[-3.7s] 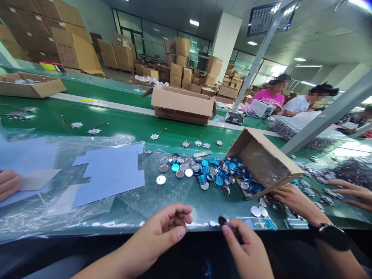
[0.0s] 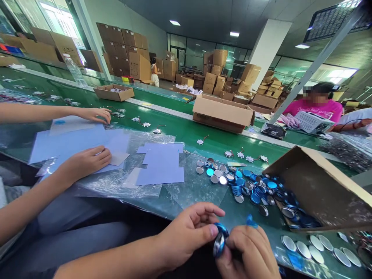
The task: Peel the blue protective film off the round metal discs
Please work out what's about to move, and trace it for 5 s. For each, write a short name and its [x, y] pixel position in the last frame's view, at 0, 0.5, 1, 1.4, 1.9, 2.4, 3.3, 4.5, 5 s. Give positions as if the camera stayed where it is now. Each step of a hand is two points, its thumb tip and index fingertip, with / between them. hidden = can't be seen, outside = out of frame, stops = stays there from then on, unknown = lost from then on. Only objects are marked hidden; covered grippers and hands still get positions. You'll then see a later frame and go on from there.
round metal disc: [219, 246] [216, 239] [208, 220] [219, 234] [220, 245] [224, 258] [221, 251] [217, 245] outside
round metal disc: [222, 229] [220, 219] [213, 218] [214, 223] [215, 229] [217, 235] [215, 228] [220, 236] hidden
blue film scrap: [251, 222] [235, 216] [236, 219] [236, 222] [236, 239] [239, 250] [241, 251] hidden hidden
left hand: [221, 230]/[221, 218] [218, 230]/[225, 233] [216, 209]/[212, 214] [227, 242]/[219, 243] [226, 249]/[220, 254] [214, 253]/[219, 256] [211, 243]/[221, 245] [221, 252]/[217, 253] unknown

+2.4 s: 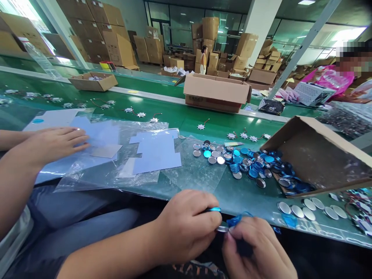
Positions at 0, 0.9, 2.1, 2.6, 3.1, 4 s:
round metal disc: [221, 229] [218, 223] [215, 218] [341, 234] hidden hidden
round metal disc: [214, 209] [212, 203] [218, 210] hidden hidden [216, 217]
left hand: [211, 225]/[217, 227] [208, 217]/[218, 218] [219, 223]/[216, 225] unknown
right hand: [233, 234]/[234, 242] [233, 228]/[232, 232] [230, 229]/[228, 226] [333, 228]/[330, 225] [295, 234]/[298, 228] [257, 254]/[253, 247]

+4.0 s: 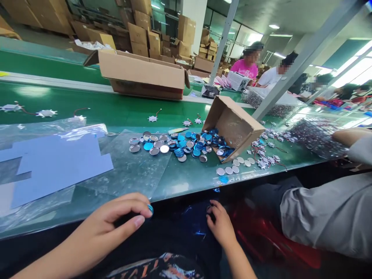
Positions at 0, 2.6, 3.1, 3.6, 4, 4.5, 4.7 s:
round metal disc: [150, 209] hidden [165, 204] [147, 217] [143, 218] [142, 226] [141, 222]
left hand: [144, 216]/[149, 219] [158, 207]/[163, 209] [165, 208]/[168, 204] [141, 220]/[152, 216] [133, 220]/[146, 218] [135, 228]/[147, 226] [136, 223]/[147, 221]
right hand: [211, 216]/[208, 213] [236, 158]/[239, 149] [177, 204]/[174, 208] [160, 211]/[159, 217] [156, 212]/[151, 219] [155, 218]/[151, 233] [155, 219]/[151, 231]

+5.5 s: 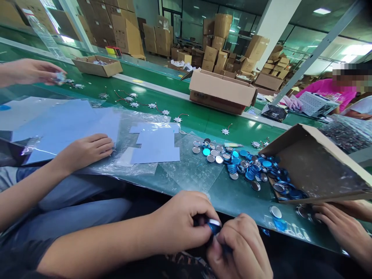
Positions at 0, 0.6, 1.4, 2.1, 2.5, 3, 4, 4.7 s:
round metal disc: [214, 226] [214, 194] [230, 206] [223, 210] [222, 218] [223, 229] [224, 224] [315, 226]
left hand: [208, 227]/[217, 232] [215, 185]/[207, 194] [225, 196]/[217, 214] [221, 199]/[215, 216] [220, 203]/[211, 218] [220, 211]/[211, 222] [221, 207]/[211, 217] [217, 221]/[223, 212]
right hand: [224, 234]/[220, 246] [229, 232]/[220, 227] [230, 217]/[231, 221] [229, 222]/[225, 233] [229, 227]/[228, 240] [231, 234]/[232, 244] [239, 249]/[234, 258] [306, 225]/[316, 227]

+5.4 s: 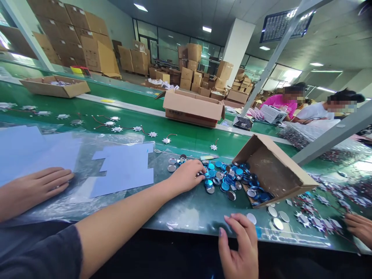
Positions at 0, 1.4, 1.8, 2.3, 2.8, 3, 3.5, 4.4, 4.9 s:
left hand: [203, 178]/[205, 175] [184, 156]/[185, 148] [182, 157]/[185, 148] [180, 158]/[186, 152] [180, 160]/[187, 154] [183, 158]/[187, 152] [181, 159]/[187, 155] [186, 153]/[183, 151] [184, 151]/[183, 152]
right hand: [223, 231]/[226, 221] [192, 157]/[193, 153] [189, 157]/[189, 153] [189, 158]/[187, 154] [190, 158]/[190, 159] [191, 159]/[191, 160] [191, 159]/[190, 160] [190, 158]/[187, 153] [188, 157]/[184, 154]

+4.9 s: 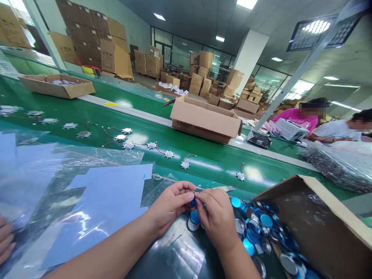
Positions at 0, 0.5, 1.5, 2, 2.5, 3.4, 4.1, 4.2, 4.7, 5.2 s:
round metal disc: [194, 200] [184, 190] [257, 270] outside hidden hidden hidden hidden hidden hidden
round metal disc: hidden hidden hidden hidden [198, 221] outside outside outside outside outside
left hand: [197, 195]/[194, 191] [189, 185]/[192, 184] [209, 257]/[207, 244] [170, 202]/[181, 196] [193, 228]/[200, 216] unknown
right hand: [201, 201]/[197, 196] [205, 220]/[205, 225] outside/[254, 245] outside outside outside unknown

